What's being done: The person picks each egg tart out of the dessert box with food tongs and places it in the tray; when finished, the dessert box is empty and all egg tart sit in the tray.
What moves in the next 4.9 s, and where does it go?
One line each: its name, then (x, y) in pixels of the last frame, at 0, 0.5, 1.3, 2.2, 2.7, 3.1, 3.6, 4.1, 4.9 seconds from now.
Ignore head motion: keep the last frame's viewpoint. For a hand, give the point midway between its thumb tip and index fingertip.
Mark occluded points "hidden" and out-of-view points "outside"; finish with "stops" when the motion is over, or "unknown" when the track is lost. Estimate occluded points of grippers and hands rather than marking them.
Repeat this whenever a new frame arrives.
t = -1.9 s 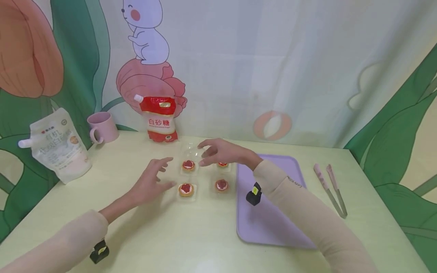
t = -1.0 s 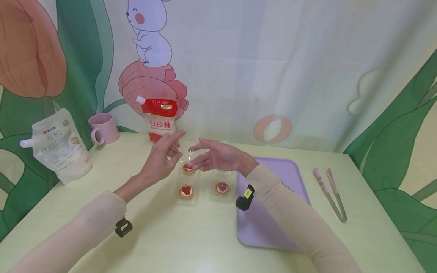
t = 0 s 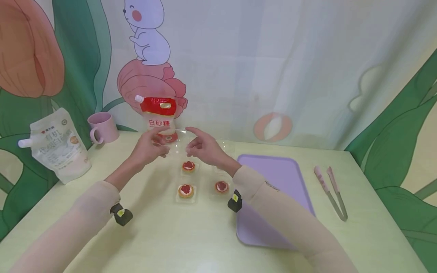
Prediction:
clear plastic dome lid: (177, 142) (167, 147) (159, 155) (161, 158) stops
left hand: (174, 137) (167, 140) (158, 146) (159, 151) (159, 152) (158, 151) (152, 146) (179, 144) (224, 179)
right hand: (188, 139) (179, 144) (168, 154) (170, 157) (171, 156) (173, 153) (187, 141) (218, 155) (229, 181)

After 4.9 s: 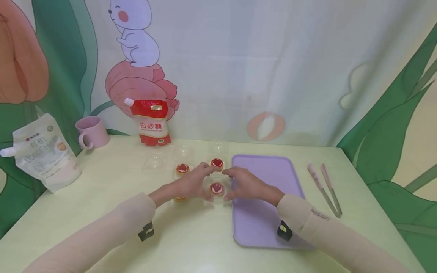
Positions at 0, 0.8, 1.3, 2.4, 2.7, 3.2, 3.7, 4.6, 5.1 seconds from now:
clear plastic dome lid: (217, 187) (217, 187) (217, 186) (217, 186) (216, 186) (218, 184) (222, 180) (229, 177) (225, 166)
left hand: (218, 181) (215, 182) (216, 181) (216, 181) (216, 181) (216, 181) (216, 180) (216, 182) (219, 165)
right hand: (223, 182) (220, 185) (220, 184) (219, 184) (219, 184) (217, 183) (223, 178) (229, 176) (229, 167)

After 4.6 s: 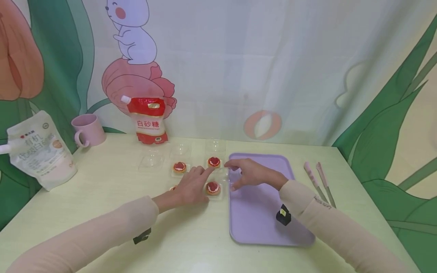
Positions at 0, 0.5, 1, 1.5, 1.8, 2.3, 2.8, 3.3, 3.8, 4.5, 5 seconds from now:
clear plastic dome lid: (226, 176) (222, 165) (218, 160) (214, 159) (212, 155) (198, 157) (179, 158) (153, 166) (140, 176) (138, 184) (139, 183)
left hand: (213, 180) (216, 164) (216, 149) (213, 150) (207, 147) (194, 148) (177, 151) (153, 159) (140, 169) (138, 176) (138, 175)
right hand: (227, 174) (226, 165) (225, 154) (223, 150) (220, 145) (208, 149) (186, 156) (164, 163) (152, 172) (150, 178) (149, 176)

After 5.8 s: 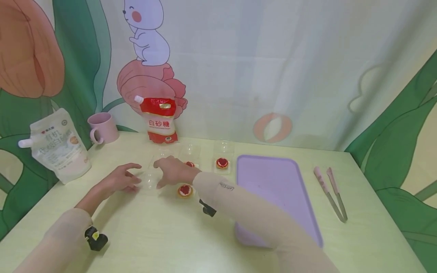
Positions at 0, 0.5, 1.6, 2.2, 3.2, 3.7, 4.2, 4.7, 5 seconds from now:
pink-tipped metal food tongs: (330, 193) (330, 193) (330, 193) (330, 193) (332, 193) (332, 193) (327, 192) (337, 171) (345, 156)
left hand: (147, 171) (141, 165) (192, 160) (194, 163) stops
right hand: (160, 173) (179, 155) (276, 155) (306, 169) (324, 184) (323, 183) (320, 185) (329, 171) (324, 155)

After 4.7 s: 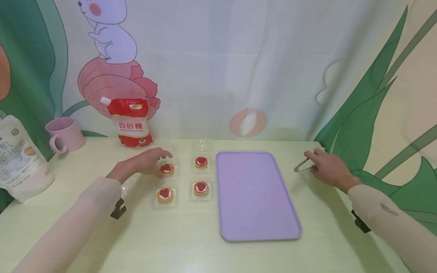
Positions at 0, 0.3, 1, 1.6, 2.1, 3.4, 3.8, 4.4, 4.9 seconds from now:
pink-tipped metal food tongs: (309, 161) (315, 147) (281, 141) (232, 144) (196, 149) (184, 152) (184, 153) (210, 137) (254, 138)
egg tart with red topping: (167, 169) (167, 169) (167, 169) (167, 169) (167, 169) (169, 169) (169, 169) (189, 149) (232, 148)
right hand: (302, 161) (297, 147) (270, 138) (224, 143) (192, 148) (182, 154) (182, 155) (204, 138) (243, 140)

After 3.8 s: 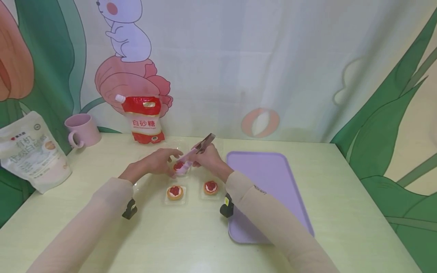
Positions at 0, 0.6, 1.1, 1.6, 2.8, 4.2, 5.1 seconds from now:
pink-tipped metal food tongs: (195, 152) (222, 136) (267, 138) (268, 150) (266, 146) (255, 141) (236, 145)
egg tart with red topping: (180, 167) (200, 148) (243, 148) (247, 161) (244, 163) stops
left hand: (184, 163) (184, 163) (184, 163) (185, 163) (184, 163) (195, 154) (212, 157)
right hand: (193, 153) (216, 137) (255, 141) (258, 150) (256, 148) (245, 141) (228, 146)

